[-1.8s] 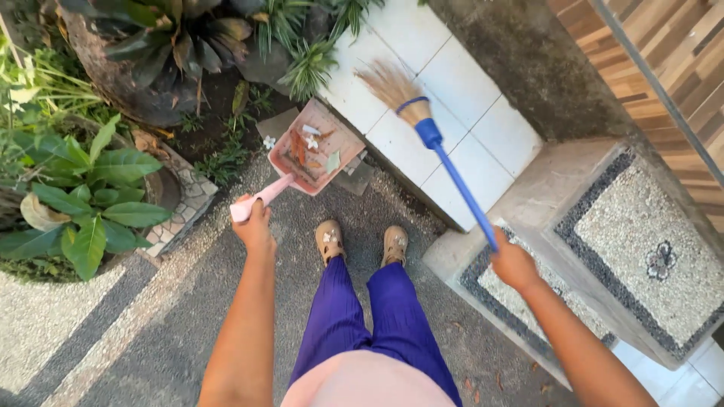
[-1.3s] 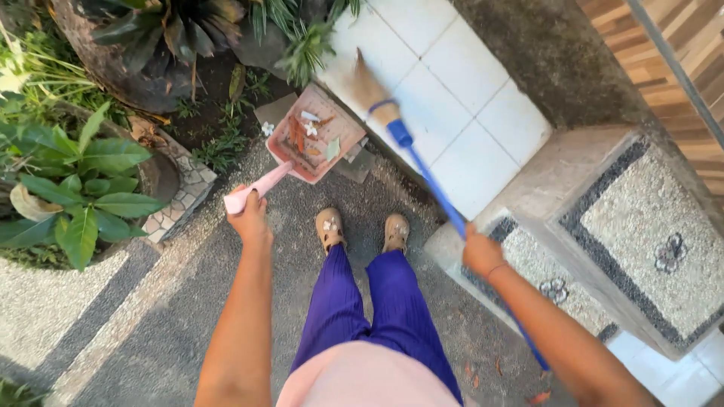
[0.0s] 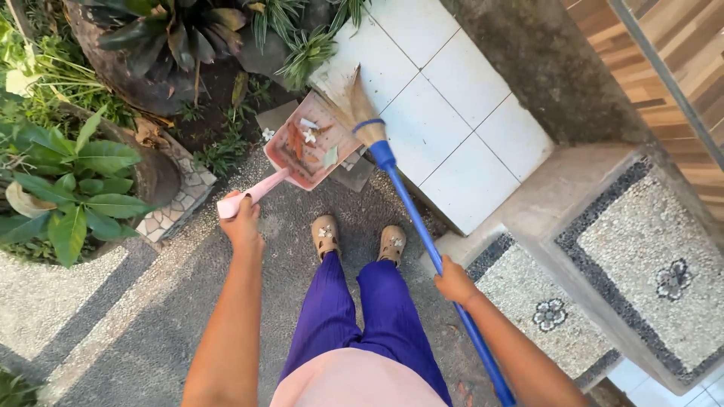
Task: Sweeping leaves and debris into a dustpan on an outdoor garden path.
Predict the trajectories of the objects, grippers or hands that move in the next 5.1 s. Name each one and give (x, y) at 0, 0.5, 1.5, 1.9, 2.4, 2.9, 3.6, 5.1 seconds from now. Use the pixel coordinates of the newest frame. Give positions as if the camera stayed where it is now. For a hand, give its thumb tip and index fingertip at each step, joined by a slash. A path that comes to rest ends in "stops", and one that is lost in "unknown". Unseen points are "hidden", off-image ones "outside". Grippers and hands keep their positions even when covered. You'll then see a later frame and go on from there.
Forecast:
blue-handled straw broom: (402, 192) (484, 160) (411, 72) (410, 76) (416, 61) (413, 49) (421, 189) outside
pink long-handled dustpan: (305, 150) (298, 148) (267, 124) (266, 123) (270, 125) (267, 119) (297, 148) (375, 323)
mint green scrap: (330, 156) (321, 156) (290, 132) (290, 129) (292, 131) (288, 127) (322, 162) (359, 338)
left hand: (248, 197)/(237, 192) (237, 193)/(226, 188) (224, 171)/(213, 165) (224, 170)/(214, 164) (228, 170)/(218, 164) (228, 163)/(216, 157) (210, 176)/(202, 166) (369, 254)/(379, 247)
right hand: (441, 275)/(443, 262) (485, 248)/(486, 244) (425, 120)/(421, 123) (429, 130)/(424, 133) (434, 114)/(429, 118) (434, 93)/(428, 97) (411, 231)/(404, 226) outside

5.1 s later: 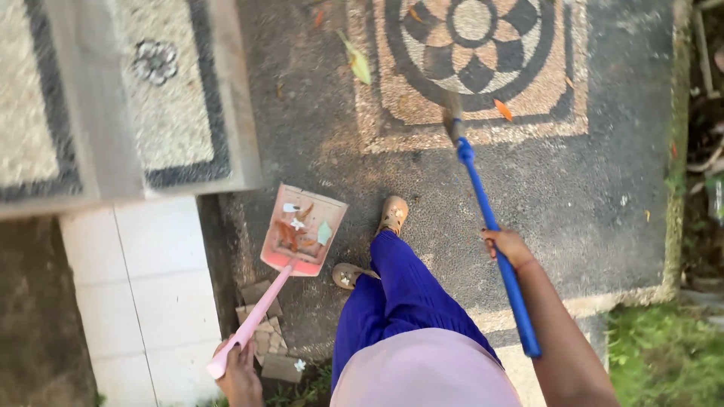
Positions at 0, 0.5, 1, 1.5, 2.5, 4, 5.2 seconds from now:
blue-handled straw broom: (481, 194) (529, 168) (473, 156) (432, 122) (385, 46) outside outside
pink long-handled dustpan: (300, 239) (360, 134) (370, 101) (339, 92) (279, 99) (249, 5) outside
large pale green leaf: (358, 62) (358, 62) (358, 62) (358, 62) (306, 120) hidden (286, 12)
mint green scrap: (325, 233) (377, 144) (386, 111) (360, 99) (299, 94) outside hidden
left hand: (234, 344)/(227, 336) (307, 177)/(298, 167) (328, 125)/(318, 117) (296, 137)/(286, 132) (254, 162)/(243, 165) (242, 56)/(233, 61) outside
right hand: (482, 227)/(483, 231) (521, 210)/(522, 207) (503, 216)/(501, 200) (475, 180)/(477, 164) (450, 74)/(438, 65) outside outside

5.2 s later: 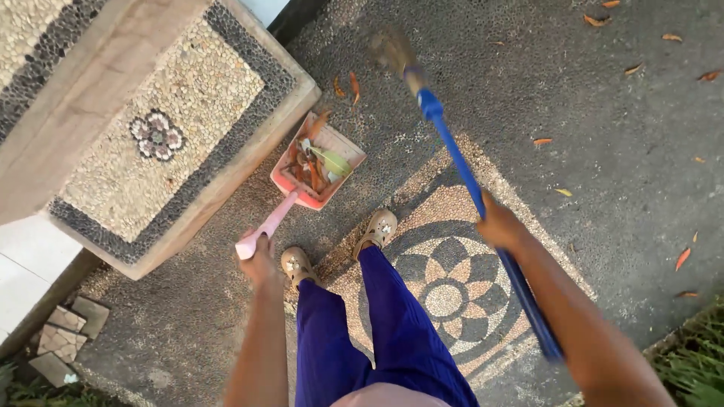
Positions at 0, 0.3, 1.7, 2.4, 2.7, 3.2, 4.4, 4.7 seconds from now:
blue-handled straw broom: (455, 154) (411, 209) (416, 302) outside outside outside (487, 375) (461, 314)
pink long-handled dustpan: (312, 170) (311, 166) (350, 192) (519, 289) (551, 326) (564, 337) (525, 231) (508, 205)
large pale green leaf: (333, 161) (333, 155) (370, 198) (513, 301) (532, 328) (537, 331) (523, 245) (537, 224)
left hand: (264, 235)/(252, 229) (271, 231)/(259, 226) (288, 235)/(286, 220) (469, 268)/(476, 255) (522, 303)/(530, 290) (547, 321)/(555, 312) (487, 203)/(493, 188) (473, 173)/(477, 158)
right hand: (478, 224)/(484, 191) (452, 269)/(448, 234) (394, 377)/(388, 356) outside outside outside (454, 404)/(455, 401) (439, 400)/(437, 377)

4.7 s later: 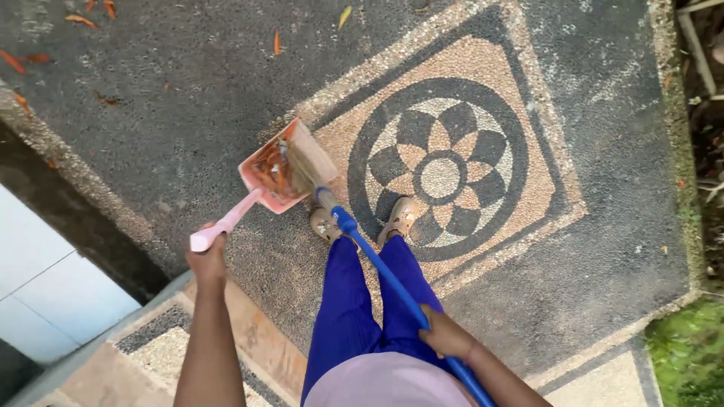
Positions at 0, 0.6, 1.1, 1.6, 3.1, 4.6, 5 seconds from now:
blue-handled straw broom: (373, 258) (500, 89) (357, 128) (356, 70) outside outside outside
pink long-handled dustpan: (283, 173) (238, 111) (221, 65) (210, 63) (30, 60) outside outside
large pale green leaf: (307, 147) (259, 109) (246, 68) (232, 60) (40, 72) outside (8, 88)
mint green scrap: hidden hidden hidden hidden (59, 47) (8, 55) (21, 67)
left hand: (223, 232)/(212, 223) (183, 187)/(169, 179) (170, 117)/(154, 113) (170, 120)/(155, 114) (14, 160)/(7, 165) (0, 166)/outside (12, 179)/(6, 185)
right hand: (426, 330)/(420, 308) (495, 141)/(498, 140) (421, 178)/(413, 158) (399, 127)/(401, 116) outside outside outside

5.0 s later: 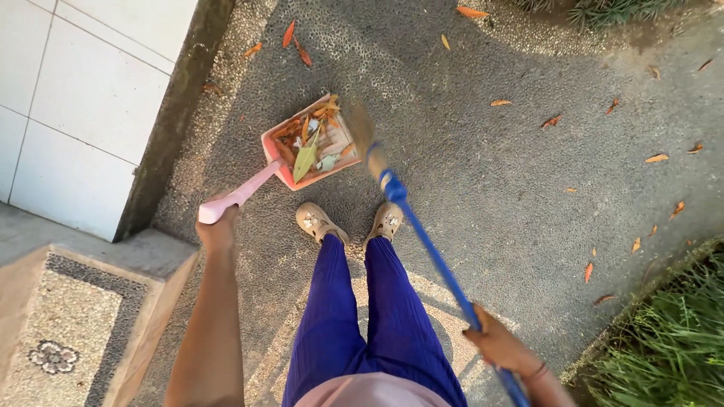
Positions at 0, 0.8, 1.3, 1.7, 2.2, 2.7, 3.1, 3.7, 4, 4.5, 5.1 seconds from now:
blue-handled straw broom: (420, 232) (344, 241) (359, 128) (305, 202) (280, 191) (294, 174) (282, 222) (418, 38) outside outside outside
pink long-handled dustpan: (307, 146) (223, 188) (204, 189) (182, 191) (174, 195) (172, 195) (167, 196) (162, 55) outside hidden hidden
large pale green leaf: (305, 157) (228, 197) (214, 196) (193, 194) (185, 201) (183, 201) (178, 202) (177, 67) outside hidden hidden
mint green scrap: (328, 162) (251, 192) (232, 183) (210, 179) (197, 181) (196, 181) hidden hidden hidden hidden hidden
left hand: (234, 206)/(222, 196) (161, 272)/(147, 268) (158, 291)/(147, 288) (149, 282)/(139, 281) (147, 290)/(138, 292) (154, 288)/(146, 288) (156, 288)/(146, 288) (32, 222)/(29, 219) outside unknown
right hand: (464, 331)/(467, 309) (405, 307)/(404, 281) (379, 187)/(384, 161) (381, 263)/(371, 232) (331, 238)/(323, 208) (343, 227)/(336, 195) (363, 287)/(350, 247) (475, 146)/(477, 110) (475, 59)/(477, 25) outside outside

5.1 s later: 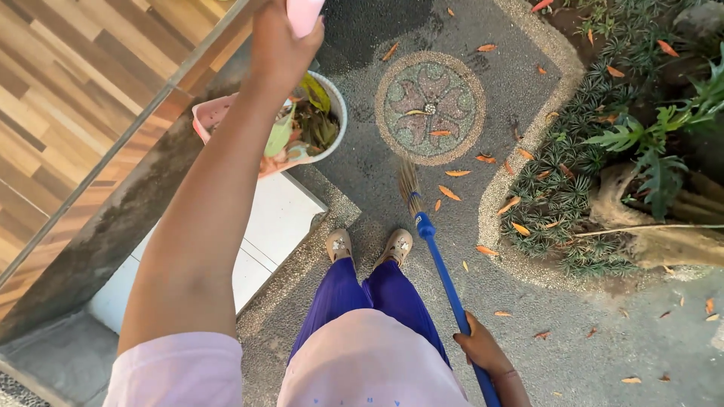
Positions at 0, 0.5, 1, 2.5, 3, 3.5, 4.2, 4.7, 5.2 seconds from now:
blue-handled straw broom: (440, 266) (440, 264) (430, 267) outside outside (481, 386) (496, 334) (514, 313) (509, 297)
pink long-handled dustpan: (235, 127) (247, 119) (253, 119) (480, 286) (489, 295) (503, 281) (502, 244) (526, 215) (523, 216)
left hand: (319, 20)/outside (359, 53)/(339, 7) (355, 95)/(337, 64) (462, 269)/(464, 256) (473, 283)/(476, 269) (485, 267)/(488, 255) (478, 222)/(480, 211) (503, 210)/(503, 199) (494, 210)/(493, 199)
right hand: (456, 336)/(458, 314) (455, 331)/(461, 307) (442, 331)/(448, 307) outside outside outside (483, 405)/(491, 384) (505, 365)/(515, 347) (498, 351)/(506, 332)

